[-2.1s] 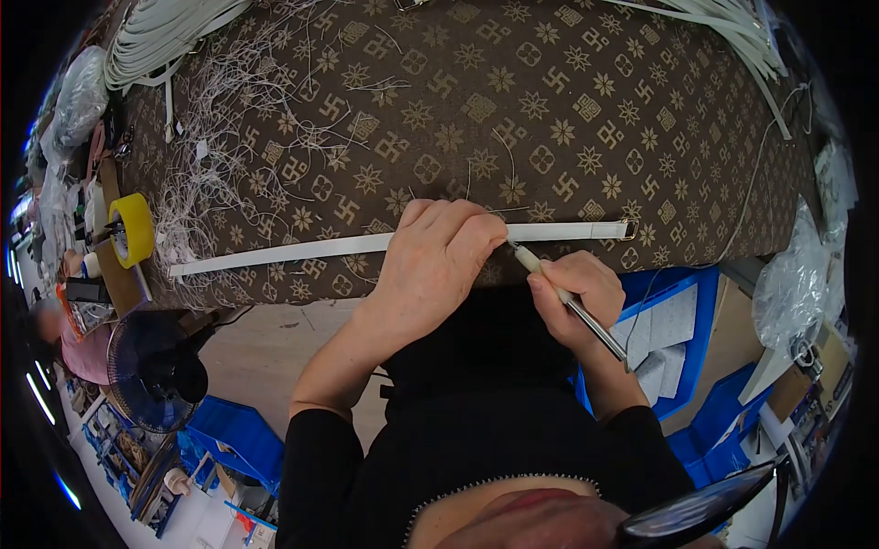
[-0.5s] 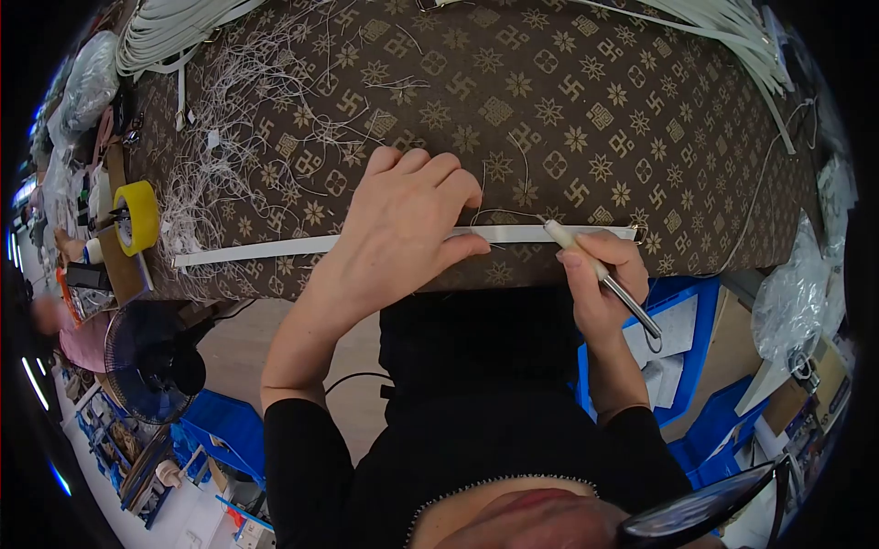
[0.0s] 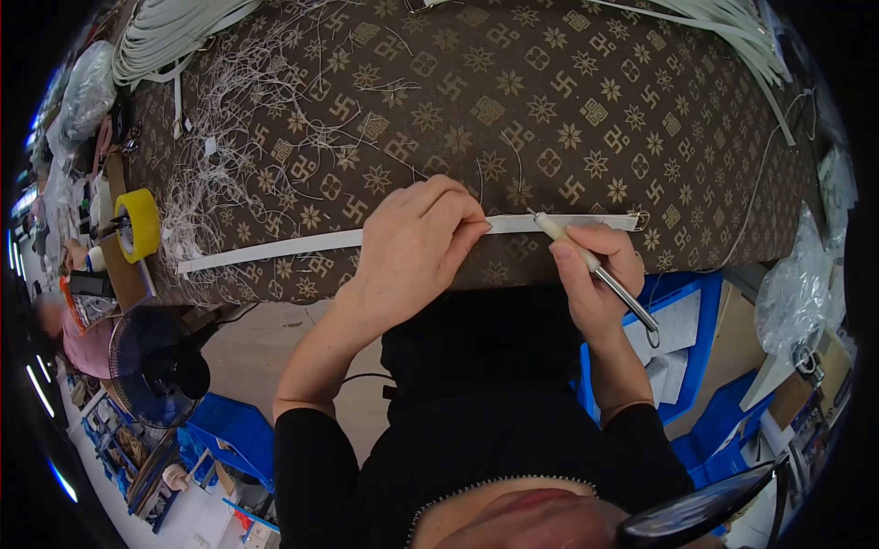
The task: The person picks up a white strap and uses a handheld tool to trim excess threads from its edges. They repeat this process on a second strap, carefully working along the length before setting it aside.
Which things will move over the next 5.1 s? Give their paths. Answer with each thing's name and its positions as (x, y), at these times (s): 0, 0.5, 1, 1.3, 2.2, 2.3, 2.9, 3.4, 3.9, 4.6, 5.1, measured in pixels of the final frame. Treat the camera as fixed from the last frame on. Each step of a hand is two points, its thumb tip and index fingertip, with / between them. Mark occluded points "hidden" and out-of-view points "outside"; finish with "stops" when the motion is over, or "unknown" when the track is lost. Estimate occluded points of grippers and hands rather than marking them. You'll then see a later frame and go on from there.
pen-shaped thread burner tool: (595, 268) (568, 293) (589, 288) (593, 289) (592, 286) (591, 284) (564, 283) (559, 281) (559, 281) (556, 282) (592, 280)
white strap with gold buckles: (354, 239) (351, 246) (448, 236) (445, 230) (350, 234) (354, 233) (362, 233) (362, 234) (362, 234) (363, 234) (403, 227)
left hand: (478, 226)/(472, 221) (469, 233)/(480, 210) (450, 210)/(455, 187) (457, 236)/(453, 207) (459, 237)/(467, 228) (468, 235)/(473, 226) (474, 228)/(474, 218) (472, 231)/(472, 221) (473, 230)/(474, 220) (474, 227)/(473, 220) (413, 237)/(401, 209)
right hand: (552, 246)/(569, 231) (526, 275)/(544, 262) (545, 274)/(560, 260) (554, 272)/(570, 259) (552, 270)/(566, 256) (549, 270)/(564, 256) (521, 263)/(536, 251) (515, 265)/(532, 251) (515, 265)/(531, 249) (511, 267)/(529, 249) (547, 268)/(564, 253)

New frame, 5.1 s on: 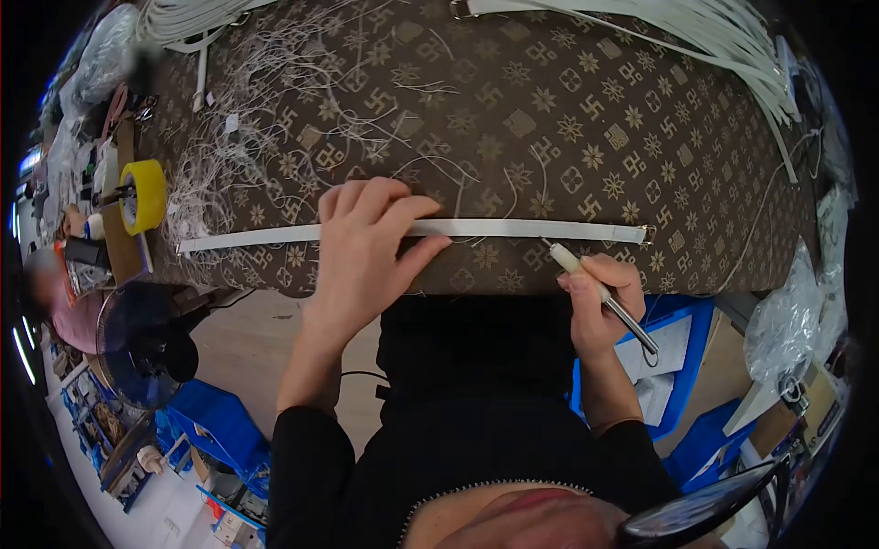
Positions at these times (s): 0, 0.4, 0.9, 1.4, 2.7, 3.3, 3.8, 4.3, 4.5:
pen-shaped thread burner tool: (603, 294) (642, 270) (747, 244) hidden (682, 260) (674, 254) (648, 266) (651, 265) (661, 271)
white strap with gold buckles: (423, 228) (374, 224) (463, 192) (653, 6) (669, 59) stops
white strap with gold buckles: hidden hidden hidden hidden (462, 242) (440, 247) (440, 212) (439, 222) (437, 223)
left hand: (436, 238)/(428, 209) (493, 255)/(480, 248) (291, 240)/(289, 216) (393, 28)/outside (503, 277)/(506, 238) (362, 252)/(364, 231) (357, 227)/(341, 199) (555, 235)/(549, 220) (542, 234)/(542, 229)
right hand: (561, 279)/(578, 267) (639, 239)/(650, 197) (740, 198)/(745, 186) unknown

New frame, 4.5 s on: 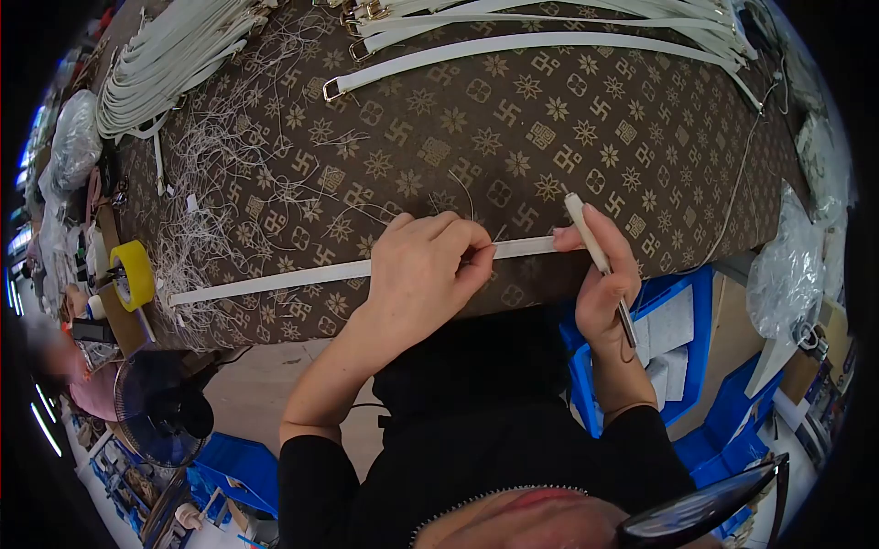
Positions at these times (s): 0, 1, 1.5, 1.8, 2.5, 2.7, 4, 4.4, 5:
pen-shaped thread burner tool: (604, 269) (553, 303) (552, 304) stops
right hand: (612, 271)/(581, 212) (519, 283)/(527, 271) (514, 285)/(524, 270) (514, 286)/(524, 271) (514, 285)/(522, 272) stops

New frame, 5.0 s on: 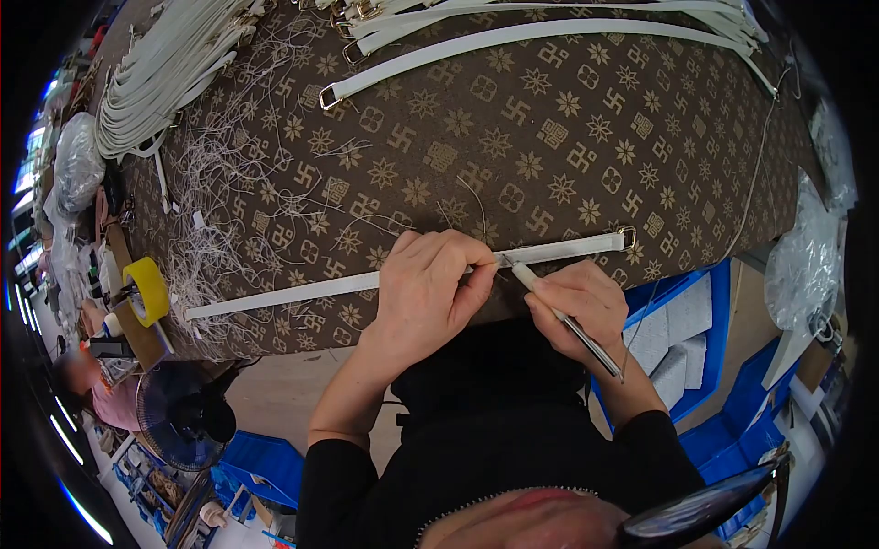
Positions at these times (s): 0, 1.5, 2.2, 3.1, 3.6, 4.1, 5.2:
pen-shaped thread burner tool: (563, 316) (572, 313) (572, 314) (567, 314) (588, 314) stops
white strap with gold buckles: (374, 280) (365, 282) (369, 282) (368, 281) (430, 272) (354, 286) (360, 286)
left hand: (487, 264)/(481, 260) (477, 259)/(477, 257) (480, 259)/(476, 254) (477, 262)/(475, 255) (437, 260)/(422, 232) (468, 259)/(468, 254) (489, 260)/(495, 242)
right hand: (530, 295)/(536, 287) (532, 293)/(544, 278) (532, 294)/(543, 283) (527, 293)/(537, 280) (544, 298)/(559, 283) (548, 297)/(563, 280) (545, 291)/(559, 274)

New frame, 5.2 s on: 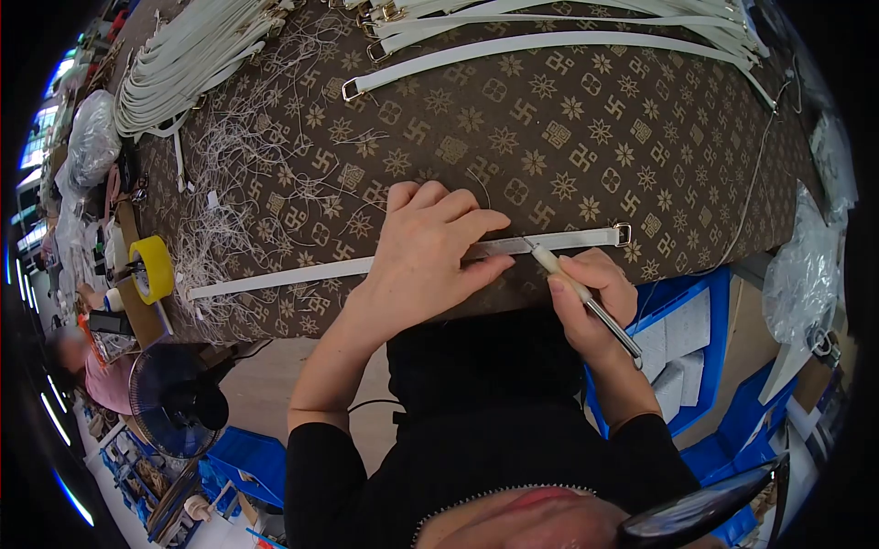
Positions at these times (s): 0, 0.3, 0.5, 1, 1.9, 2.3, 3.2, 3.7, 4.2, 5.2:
pen-shaped thread burner tool: (585, 298) (577, 299) (568, 297) (563, 300) (607, 293) (607, 291) (565, 296) (542, 294) stops
white strap with gold buckles: (368, 266) (369, 265) (367, 265) (428, 255) (372, 264) (368, 265) (431, 257) (351, 265) (352, 266) hidden
left hand: (494, 249)/(500, 231) (484, 244)/(480, 241) (477, 243)/(473, 240) (467, 247)/(460, 240) (483, 256)/(485, 253) (489, 265)/(496, 252) (456, 249)/(463, 227) (455, 243)/(458, 220) (457, 244)/(456, 222) unknown
right hand: (545, 281)/(559, 264) (537, 281)/(551, 264) (528, 283)/(541, 266) (528, 287)/(537, 271) (575, 282)/(581, 265) (576, 280)/(582, 262) (522, 283)/(533, 264) (503, 281)/(513, 264) stops

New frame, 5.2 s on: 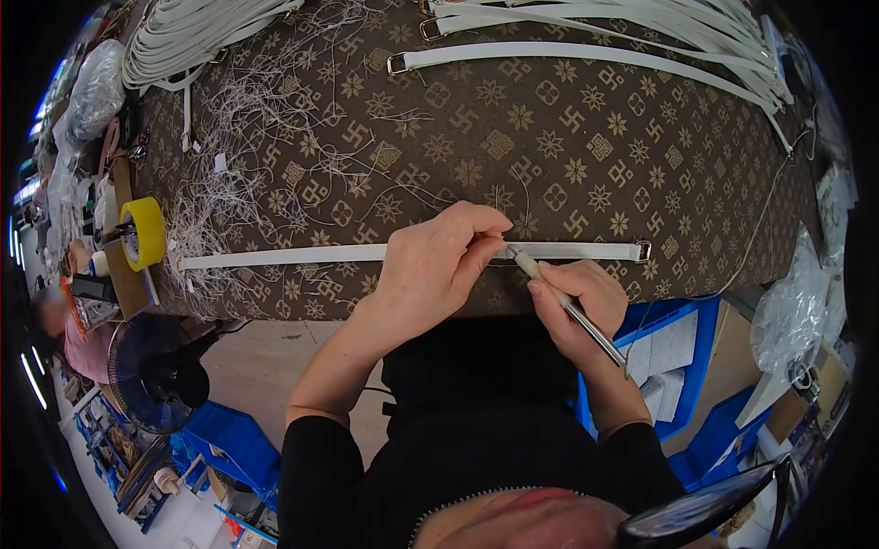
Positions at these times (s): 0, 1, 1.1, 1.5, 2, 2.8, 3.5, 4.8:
pen-shaped thread burner tool: (567, 302) (565, 305) (564, 305) (599, 305) (617, 293) (621, 287) hidden (623, 277)
white strap with gold buckles: hidden (381, 252) (380, 252) (464, 258) (472, 256) (508, 252) stops
right hand: (529, 286)/(542, 267) (528, 286)/(539, 268) (528, 286)/(540, 269) (560, 288)/(573, 272) (586, 271)/(596, 251) (592, 265)/(598, 246) unknown

